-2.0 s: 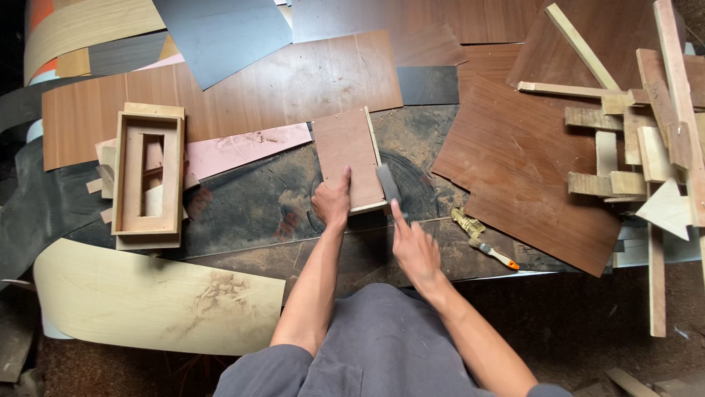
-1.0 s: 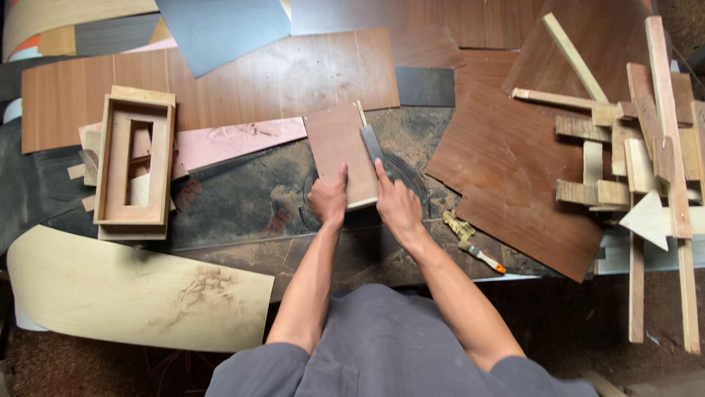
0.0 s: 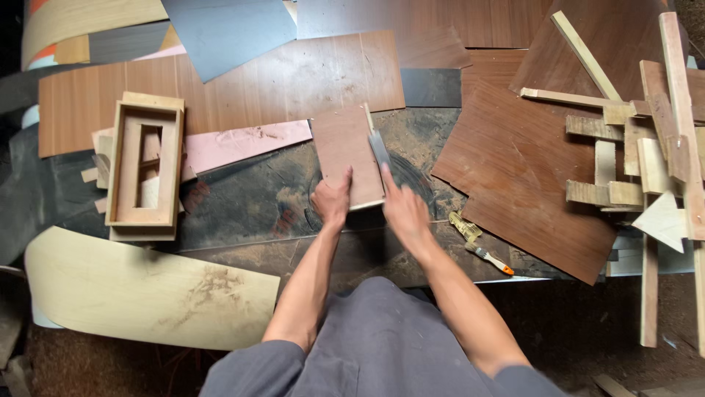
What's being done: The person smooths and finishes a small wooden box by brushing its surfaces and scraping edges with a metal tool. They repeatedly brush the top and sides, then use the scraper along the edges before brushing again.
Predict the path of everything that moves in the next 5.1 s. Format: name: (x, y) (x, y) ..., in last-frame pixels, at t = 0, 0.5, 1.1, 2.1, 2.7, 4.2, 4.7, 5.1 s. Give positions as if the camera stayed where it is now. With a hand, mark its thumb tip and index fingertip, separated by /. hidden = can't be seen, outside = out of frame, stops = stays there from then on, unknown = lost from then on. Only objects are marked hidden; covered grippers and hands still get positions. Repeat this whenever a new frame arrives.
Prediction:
small plywood box: (348, 158) (358, 165) (354, 165) (359, 168) (358, 167) (357, 168) (355, 163) (362, 174)
metal chisel with patterned handle: (389, 176) (404, 205) (395, 175) (400, 181) (416, 212) (410, 205) (402, 192) (405, 190)
left hand: (351, 167)/(334, 176) (359, 175)/(342, 190) (360, 180)/(347, 193) (362, 182)/(346, 192) (362, 180)/(347, 193) (361, 183)/(347, 193) (362, 177)/(346, 188) (367, 191)/(350, 198)
right hand: (388, 191)/(384, 165) (402, 218)/(398, 191) (396, 194)/(393, 167) (397, 183)/(396, 161) (415, 227)/(415, 203) (409, 218)/(409, 193) (401, 207)/(400, 182) (403, 205)/(403, 179)

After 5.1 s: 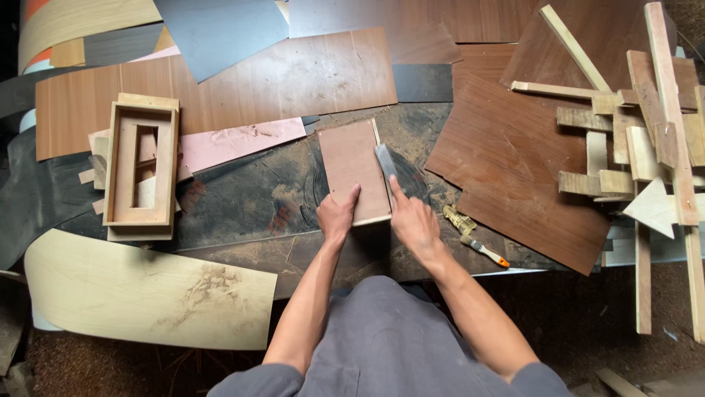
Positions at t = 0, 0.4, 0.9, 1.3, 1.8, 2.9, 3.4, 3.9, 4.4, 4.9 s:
small plywood box: (355, 173) (360, 186) (360, 188) (360, 190) (362, 187) (362, 187) (361, 185) stops
metal chisel with patterned handle: (397, 187) (399, 202) (399, 218) (398, 216) (397, 205) (398, 211) (393, 201) (394, 217) (391, 198) (397, 210)
left hand: (360, 190)/(344, 197) (336, 171)/(325, 166) (344, 137)/(339, 146) (341, 139)/(338, 144) (337, 142)/(334, 143) (342, 140)/(339, 143) (342, 137)/(339, 142) stops
right hand: (395, 202)/(395, 177) (397, 217)/(397, 191) (396, 233)/(396, 206) (396, 231)/(396, 203) (394, 205)/(394, 185) (394, 225)/(395, 199) (388, 199)/(389, 181) (394, 234)/(392, 208) (386, 208)/(387, 184) (393, 224)/(395, 197)

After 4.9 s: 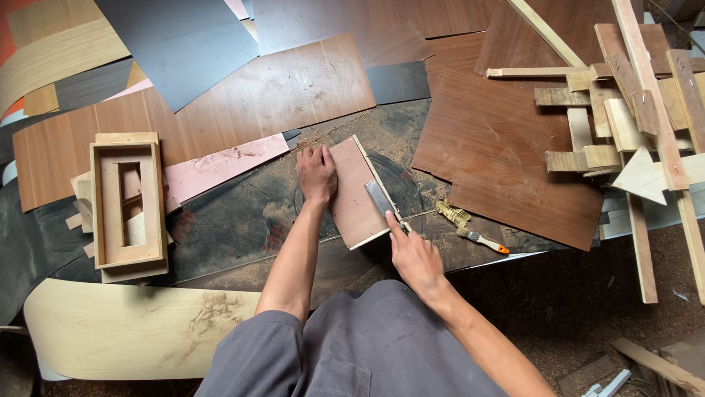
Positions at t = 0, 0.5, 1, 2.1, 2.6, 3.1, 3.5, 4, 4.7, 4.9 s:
small plywood box: (355, 193) (358, 192) (358, 192) (360, 198) (361, 204) (367, 219) stops
metal chisel with patterned handle: (392, 221) (392, 217) (381, 198) (383, 194) (364, 205) (357, 215) (387, 202) (459, 187) (463, 194) (480, 196)
crumpled yellow sandpaper: (453, 213) (453, 213) (453, 213) (453, 213) (453, 213) (453, 213) (453, 213) (453, 213) (416, 218) (421, 214)
left hand: (325, 149)/(324, 153) (328, 150)/(326, 153) (327, 150)/(326, 153) (321, 162)/(320, 171) (316, 202)/(311, 206) (326, 226)/(314, 224) (361, 222)/(356, 222) (461, 227)/(454, 223) (404, 209)/(397, 207) (404, 209)/(397, 200)
right hand: (390, 236)/(388, 209) (387, 231)/(385, 205) (377, 215)/(376, 191) (379, 210)/(377, 185) (362, 219)/(359, 195) (359, 229)/(364, 205) (387, 215)/(398, 206) (452, 197)/(465, 193) (450, 209)/(462, 192) (429, 219)/(436, 201)

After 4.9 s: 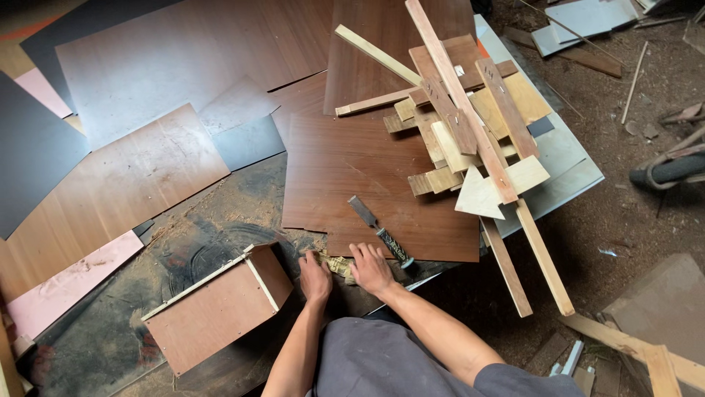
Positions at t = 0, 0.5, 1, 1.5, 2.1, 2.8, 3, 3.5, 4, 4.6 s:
small plywood box: (214, 312) (214, 312) (214, 312) (221, 345) (212, 339) (213, 326) (213, 327) (221, 323) stops
crumpled yellow sandpaper: (338, 266) (344, 281) (321, 304) (227, 291) (246, 264) (244, 257) (240, 262) (234, 268) (210, 293) (233, 267)
left hand: (325, 261)/(316, 254) (336, 281)/(336, 271) (317, 295)/(322, 271) (214, 286)/(204, 280) (214, 283)/(223, 281) (210, 292)/(220, 287) stops
right hand: (350, 265)/(353, 245) (352, 290)/(344, 281) (338, 308)/(328, 302) (248, 281)/(235, 279) (262, 266)/(252, 251) (268, 262)/(245, 248) (260, 266)/(240, 259) (248, 266)/(238, 262) (232, 282)/(212, 276) (263, 273)/(238, 255)

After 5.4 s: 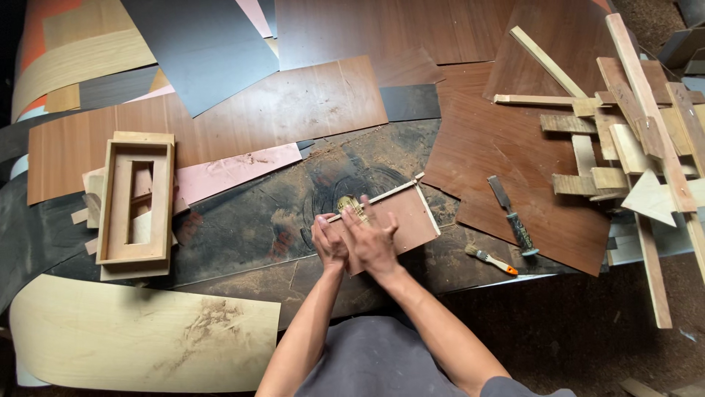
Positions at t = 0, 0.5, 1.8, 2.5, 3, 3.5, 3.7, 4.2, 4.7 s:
crumpled yellow sandpaper: (350, 206) (401, 183) (363, 200) (342, 209) (396, 186) (388, 191) (394, 181) (399, 177) (404, 177)
right hand: (372, 217)/(356, 201) (391, 203)/(381, 183) (368, 220)/(355, 202) (350, 236)/(333, 217) (389, 201)/(394, 200) (385, 206)/(384, 200) (404, 196)/(404, 194) (398, 195)/(401, 188) (405, 189)/(402, 188)

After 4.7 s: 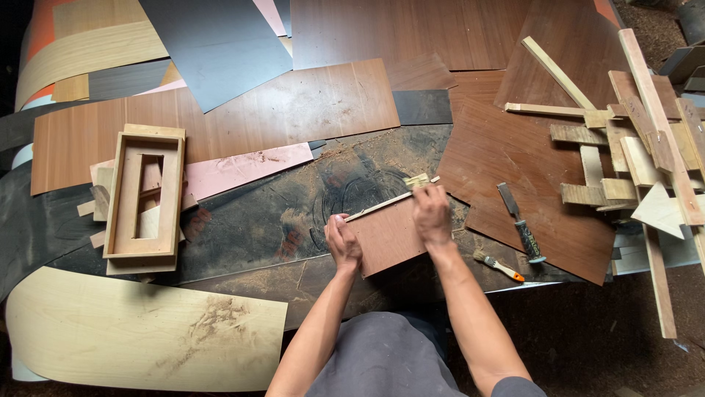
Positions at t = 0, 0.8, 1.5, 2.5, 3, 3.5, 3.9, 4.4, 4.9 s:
crumpled yellow sandpaper: (416, 181) (419, 180) (373, 197) (421, 179) (367, 217) (401, 200) (436, 200) (462, 209) (423, 219)
left hand: (337, 216)/(347, 218) (336, 217)/(346, 219) (337, 218)/(348, 218) (328, 222)/(341, 219) (339, 221)/(347, 218) (346, 212)/(355, 214) (358, 203)/(353, 194) (353, 214)/(347, 204) (352, 219)/(346, 210)
right hand: (416, 193)/(413, 192) (417, 191)/(411, 187) (379, 209)/(370, 206) (417, 186)/(411, 186) (374, 236)/(373, 230) (415, 222)/(413, 217) (440, 212)/(438, 210) (452, 226)/(453, 228) (414, 237)/(418, 236)

